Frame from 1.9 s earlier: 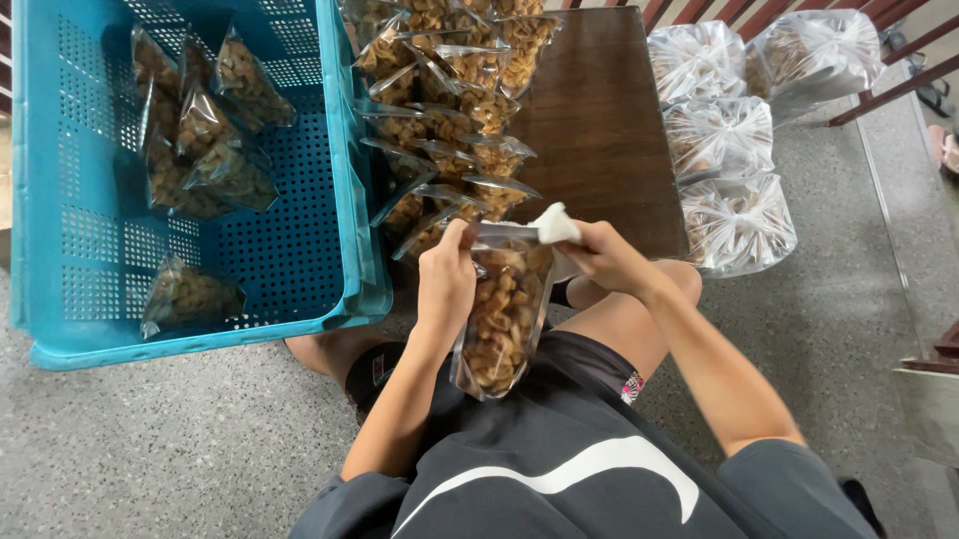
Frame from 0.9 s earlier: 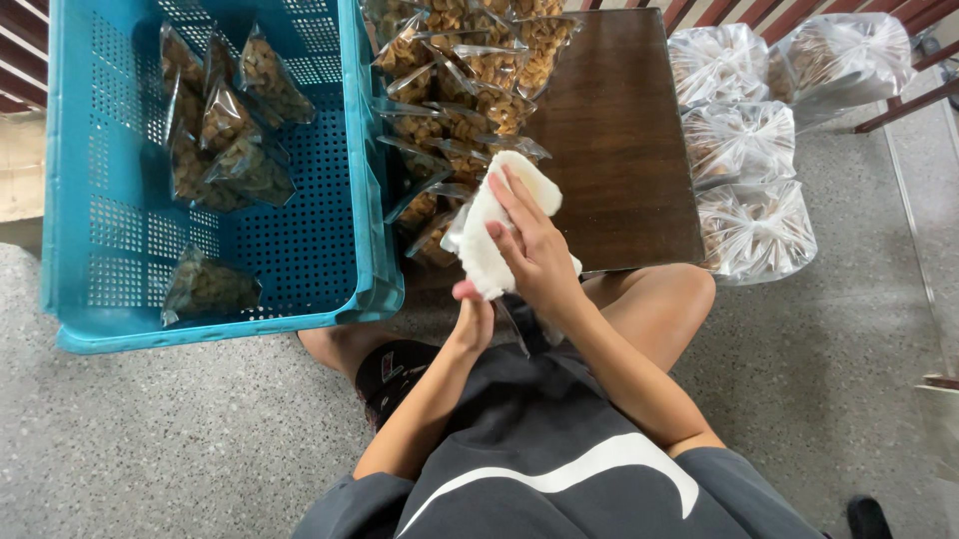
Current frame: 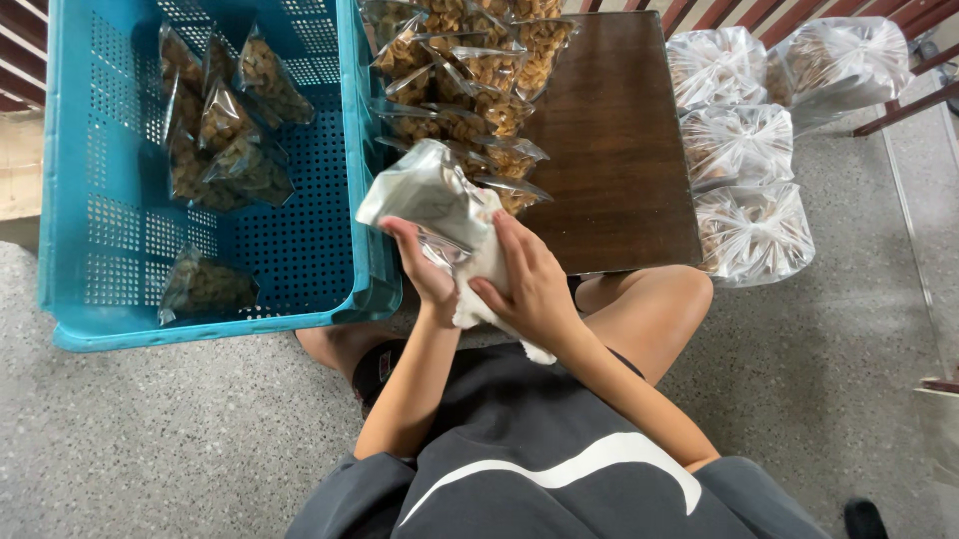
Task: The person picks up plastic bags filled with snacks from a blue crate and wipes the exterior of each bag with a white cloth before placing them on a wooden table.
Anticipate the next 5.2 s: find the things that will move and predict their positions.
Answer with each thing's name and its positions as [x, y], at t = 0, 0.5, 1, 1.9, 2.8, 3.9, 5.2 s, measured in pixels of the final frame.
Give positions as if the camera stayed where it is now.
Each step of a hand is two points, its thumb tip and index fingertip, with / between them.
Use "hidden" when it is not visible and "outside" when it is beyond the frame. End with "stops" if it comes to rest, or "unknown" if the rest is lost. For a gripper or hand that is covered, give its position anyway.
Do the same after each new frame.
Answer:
white cloth: [487, 284] [526, 280] [512, 247] [615, 298] [555, 147] [442, 228] [476, 235]
clear bag of snacks: [437, 217] [499, 177] [478, 209] [577, 217] [555, 81] [536, 85] [536, 85]
clear bag of snacks: [205, 286] [205, 286] [205, 286] [205, 286] [205, 286] [205, 286] [421, 243]
left hand: [383, 229]/[412, 192] [445, 177]/[433, 164] [441, 219]/[499, 192] [552, 193]/[563, 152] [528, 84]/[537, 74] [397, 178]/[394, 157] [311, 259]/[317, 236]
right hand: [471, 282]/[500, 214] [540, 273]/[559, 229] [492, 224]/[504, 168] [618, 227]/[618, 207] [571, 87]/[571, 79] [522, 221]/[486, 202] [462, 233]/[442, 223]

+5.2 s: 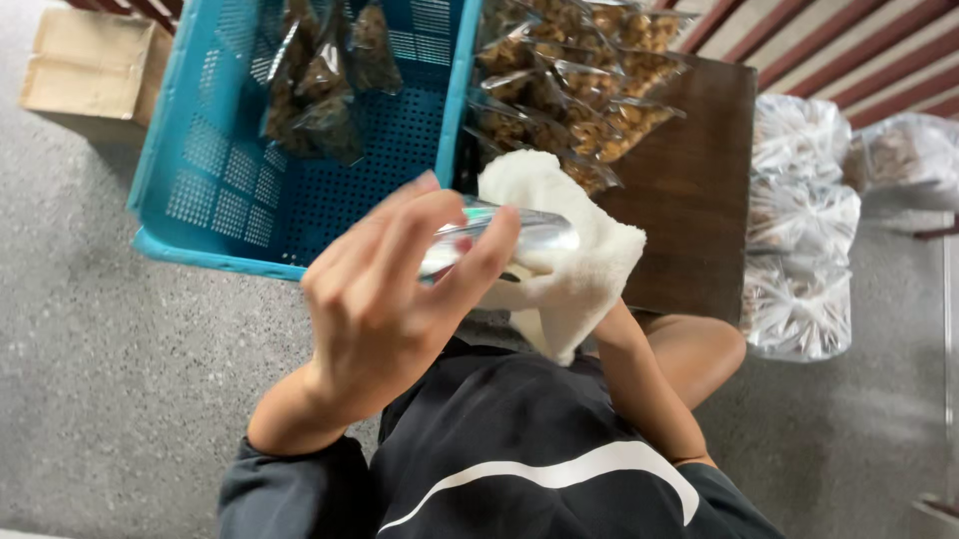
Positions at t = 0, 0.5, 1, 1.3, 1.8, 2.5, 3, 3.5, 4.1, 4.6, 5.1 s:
white cloth: [566, 252] [587, 298] [645, 297] [736, 285] [630, 274] [612, 259] [617, 245] [656, 238] [631, 247] [604, 254] [634, 272]
clear bag of snacks: [494, 247] [527, 305] [543, 306] [559, 311] [576, 329] [578, 335] [578, 332] [578, 329] [579, 333] [578, 334] [562, 323]
left hand: [480, 239]/[506, 220] [574, 219]/[568, 224] [569, 217]/[568, 219] [571, 223]/[566, 226] [606, 251]/[606, 242] [586, 248]/[603, 239] [582, 241]/[602, 235] [575, 241]/[596, 234] [573, 254]/[575, 246] [577, 245]/[578, 242] [541, 232]/[545, 237]
right hand: [553, 247]/[536, 233] [607, 256]/[606, 247] [704, 262]/[697, 251] [803, 255]/[798, 234] [626, 274]/[637, 249] [616, 273]/[594, 245] [614, 266]/[599, 243] [662, 257]/[648, 251] [607, 260]/[650, 221] [612, 261]/[605, 246] [626, 264]/[616, 255]

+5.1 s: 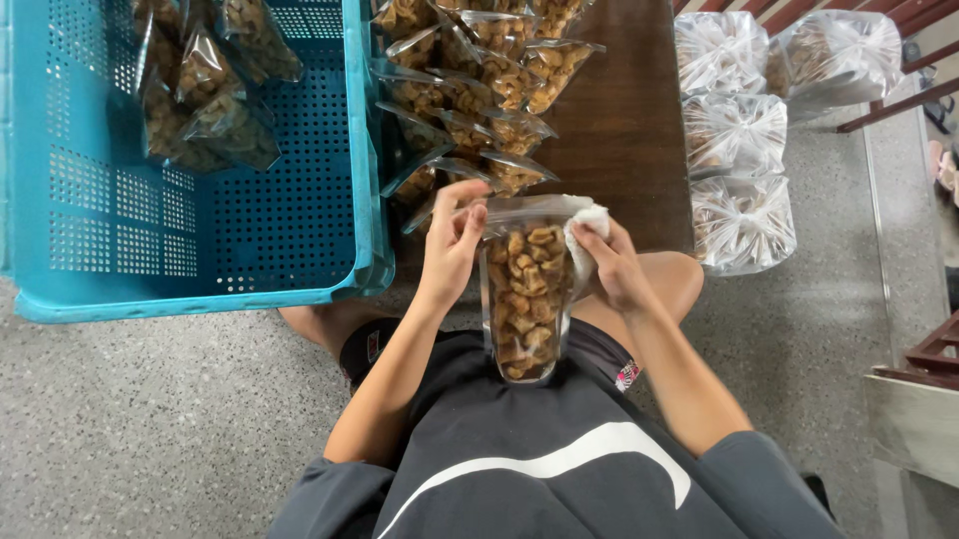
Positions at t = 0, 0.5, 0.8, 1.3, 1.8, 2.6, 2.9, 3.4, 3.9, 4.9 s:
white cloth: [587, 232] [527, 235] [510, 197] [535, 276] [518, 287] [563, 297] [642, 316] [590, 175] [580, 171] [410, 215]
clear bag of snacks: [527, 289] [508, 274] [510, 267] [459, 183] [486, 179] [501, 188] [659, 234] [603, 101] [572, 70] [585, 100]
clear bag of snacks: [231, 133] [231, 133] [231, 133] [231, 133] [231, 133] [231, 133] [231, 133] [231, 133] [231, 133] [174, 148]
left hand: [482, 205]/[488, 209] [481, 238]/[484, 199] [485, 251]/[485, 202] [405, 189]/[432, 175] [412, 206]/[477, 168] [460, 200]/[510, 149] [648, 235]/[666, 170] [587, 85]/[588, 60] [548, 80]/[537, 60] [218, 77]/[193, 71]
right hand: [577, 226]/[567, 216] [516, 294]/[509, 238] [509, 220]/[520, 158] [531, 304]/[569, 240] [516, 357]/[490, 307] [542, 336]/[575, 237] [663, 274]/[673, 218] [581, 113]/[610, 89] [557, 117]/[594, 93] [373, 257]/[366, 230]

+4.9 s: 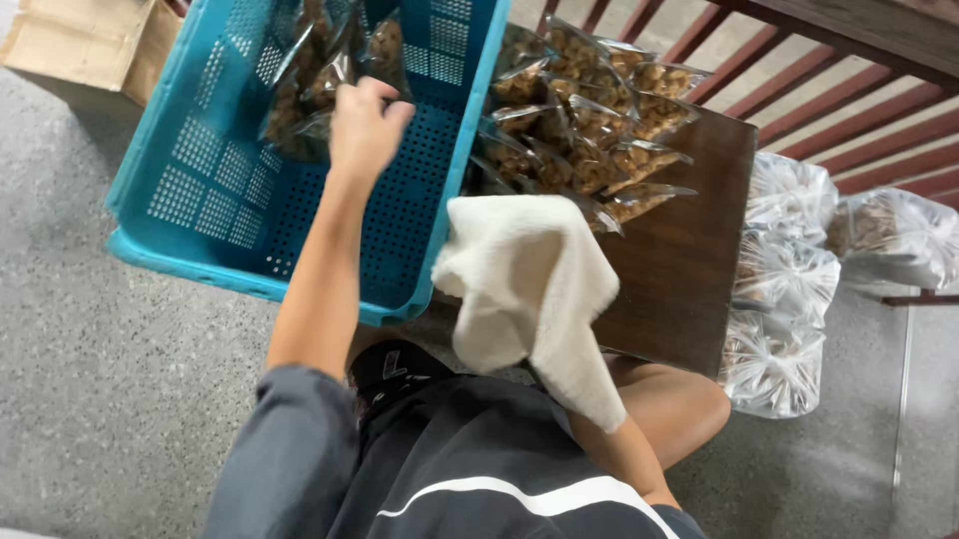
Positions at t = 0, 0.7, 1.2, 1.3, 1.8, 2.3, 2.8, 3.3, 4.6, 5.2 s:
white cloth: [527, 292] [523, 289] [620, 402] [622, 408] [698, 379] [633, 382] [618, 369] [639, 390] [604, 381] [601, 384]
clear bag of snacks: [322, 132] [362, 90] [530, 376] [530, 386] [533, 399] [530, 408] [533, 410] [542, 420] [528, 411] [528, 413]
left hand: [406, 106]/[389, 94] [351, 62]/[347, 62] [614, 296]/[614, 291] [621, 316]/[618, 313] [633, 343]/[623, 344] [616, 362]/[619, 345] [611, 351]/[610, 352] [629, 363]/[629, 360] [561, 355]/[583, 339] [572, 360]/[589, 350]
right hand: [480, 313]/[485, 288] [495, 275]/[491, 251] [634, 365]/[637, 342] [638, 381]/[637, 359] [665, 391]/[679, 363] [627, 396]/[651, 361] [618, 394]/[616, 354] [630, 409]/[638, 372] [614, 374]/[619, 361] [612, 367]/[615, 358]

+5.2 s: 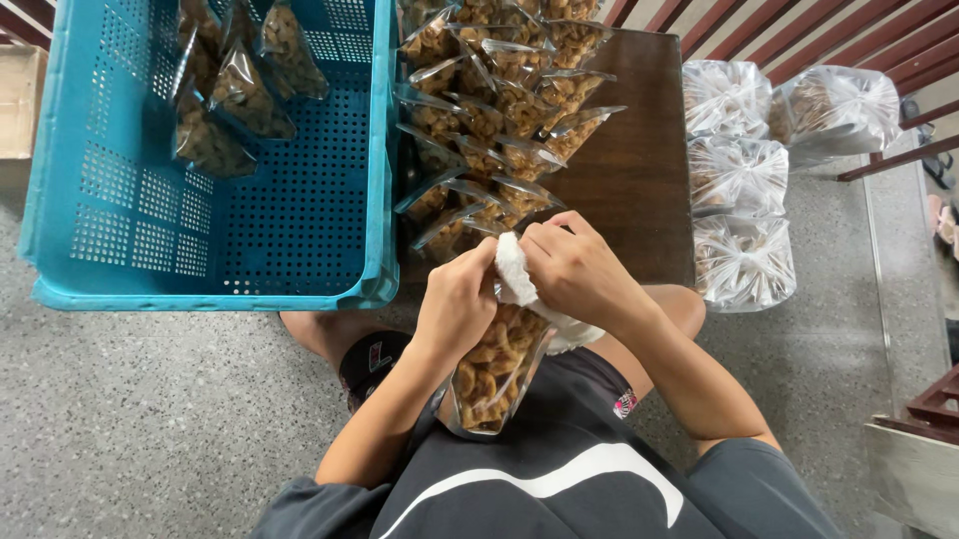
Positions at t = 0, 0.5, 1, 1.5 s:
white cloth: [524, 281] [560, 259] [490, 273] [492, 242]
clear bag of snacks: [496, 347] [484, 319] [461, 228] [461, 247]
left hand: [491, 271]/[500, 253] [475, 243]/[451, 214] [468, 278]/[472, 240] [444, 326]/[474, 245]
right hand: [530, 261]/[527, 251] [555, 268]/[526, 263] [500, 336]/[465, 299] [487, 246]/[500, 166]

